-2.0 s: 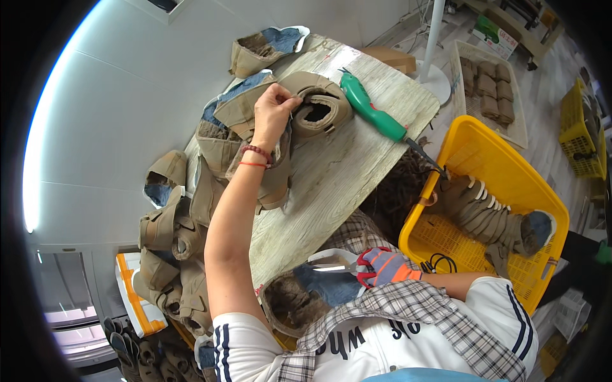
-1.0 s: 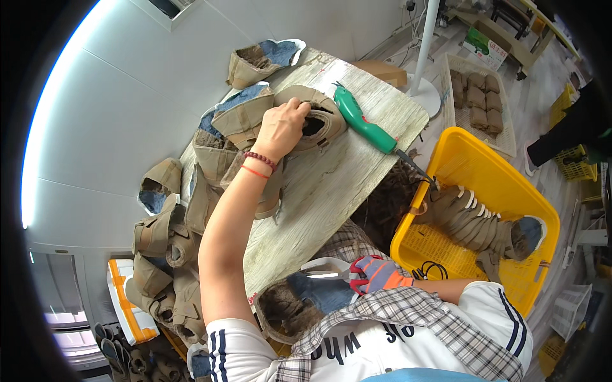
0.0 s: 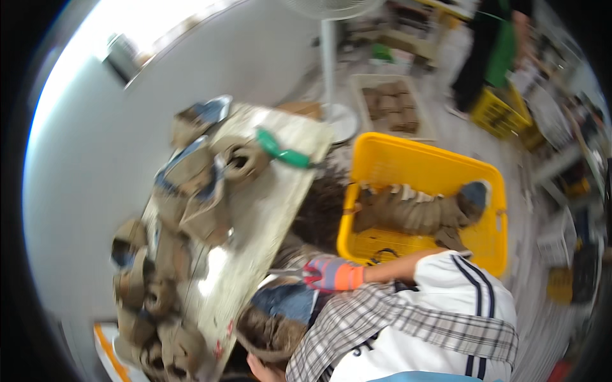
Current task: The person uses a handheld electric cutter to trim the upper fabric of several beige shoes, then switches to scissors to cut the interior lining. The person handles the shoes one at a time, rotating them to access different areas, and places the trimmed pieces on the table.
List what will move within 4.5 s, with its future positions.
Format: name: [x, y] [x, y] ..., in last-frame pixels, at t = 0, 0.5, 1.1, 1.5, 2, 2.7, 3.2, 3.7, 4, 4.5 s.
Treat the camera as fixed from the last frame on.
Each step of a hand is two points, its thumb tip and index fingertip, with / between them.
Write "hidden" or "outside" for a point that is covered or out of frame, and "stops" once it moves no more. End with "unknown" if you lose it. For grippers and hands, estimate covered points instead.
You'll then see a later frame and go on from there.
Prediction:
red-handled scissors: [299, 273] [276, 280] [285, 323] [292, 309] [290, 297] [293, 334] [298, 319] [306, 333] [310, 326] [312, 307]
beige fur-lined shoe upper: [277, 320] [262, 320] [266, 337] [280, 338] [288, 326] [296, 334] [294, 334] [293, 334] [293, 339] [298, 332]
left hand: [249, 348]/[251, 343] [256, 350]/[268, 339] [262, 342]/[269, 329] [275, 350]/[278, 339] [289, 359]/[286, 353] [296, 362]/[292, 355] [286, 364]/[280, 356] [266, 357]/[266, 346] [265, 358]/[266, 345] [270, 362]/[268, 349]
right hand: [309, 282]/[311, 271] [290, 291]/[284, 280] [301, 318]/[289, 310] [306, 313]/[298, 300] [304, 300]/[294, 289] [303, 329]/[292, 319] [308, 319]/[299, 308] [316, 330]/[310, 319] [323, 325]/[314, 310] [325, 305]/[314, 296]

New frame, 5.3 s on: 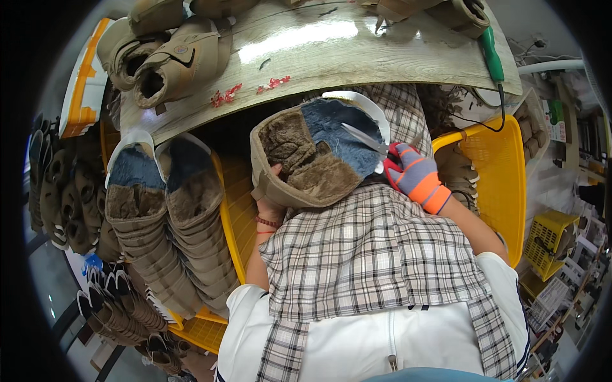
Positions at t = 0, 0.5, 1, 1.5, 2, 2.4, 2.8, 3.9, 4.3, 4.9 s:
red-handled scissors: [381, 149] [382, 160] [402, 150] [404, 144] [398, 140] [401, 139] [450, 151] [341, 122] [332, 122] [349, 147]
beige fur-lined shoe upper: [314, 151] [316, 153] [307, 160] [304, 39] [330, 45] stops
beige fur-lined shoe upper: [182, 65] [182, 65] [182, 65] [182, 65] [182, 65] [118, 72] [239, 95] [308, 145] [308, 146] [309, 153]
left hand: [265, 175]/[275, 165] [265, 174]/[271, 160] [261, 169]/[263, 154] [330, 52]/[339, 47] [165, 107]/[154, 92] [92, 120]/[78, 115] [166, 184]/[178, 159] [246, 171]/[258, 156] [245, 171]/[257, 156] [255, 186]/[262, 162]
right hand: [385, 166]/[392, 151] [393, 179]/[399, 156] [393, 168]/[405, 150] [394, 155]/[407, 138] [392, 158]/[403, 142] [394, 157]/[405, 139] [429, 169]/[435, 138] [358, 128]/[359, 109] [350, 125]/[353, 108] [366, 158]/[367, 135]

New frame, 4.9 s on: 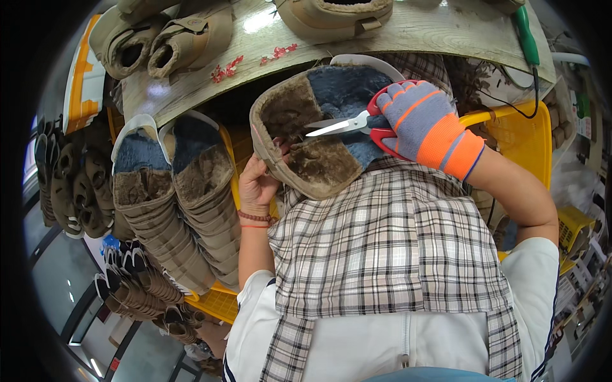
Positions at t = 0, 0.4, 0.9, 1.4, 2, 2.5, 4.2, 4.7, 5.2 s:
red-handled scissors: [361, 121] [393, 120] [421, 111] [422, 116] [420, 114] [380, 120] [408, 109] [478, 15] hidden
beige fur-lined shoe upper: [320, 126] [284, 142] outside outside outside outside outside hidden hidden
beige fur-lined shoe upper: [191, 43] [191, 43] [191, 43] [191, 43] [179, 59] [288, 125] [263, 17] outside outside
left hand: [262, 163]/[270, 136] [218, 194]/[212, 154] [338, 30]/[337, 24] [371, 2]/outside [144, 93]/[145, 89] [228, 156]/[242, 149] [184, 132]/[169, 99] outside outside
right hand: [381, 134]/[382, 109] [408, 136]/[413, 113] [428, 128]/[437, 114] [427, 130]/[436, 118] [426, 130]/[436, 116] [399, 136]/[405, 108] [408, 126]/[419, 111] [463, 26]/[485, 19] unknown

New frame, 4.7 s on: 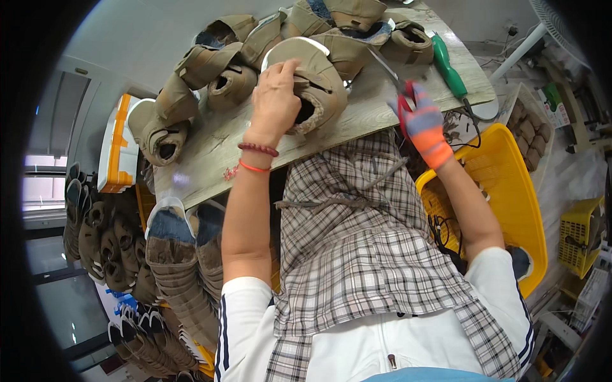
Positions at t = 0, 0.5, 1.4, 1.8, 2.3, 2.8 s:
red-handled scissors: [399, 86] [363, 13] [488, 75] [560, 158] [356, 172] [343, 182]
beige fur-lined shoe upper: [352, 50] [350, 44] [421, 13] [464, 113] [336, 185] [326, 207]
left hand: [286, 89]/[296, 62] [294, 99]/[284, 44] [297, 73]/[305, 50] [266, 156]/[277, 151] [302, 206]/[309, 193] [269, 224]/[283, 212]
right hand: [389, 102]/[405, 86] [360, 34]/[366, 16] [450, 51]/[456, 32] [524, 165]/[527, 127] [347, 210]/[349, 191] [342, 206]/[343, 192]

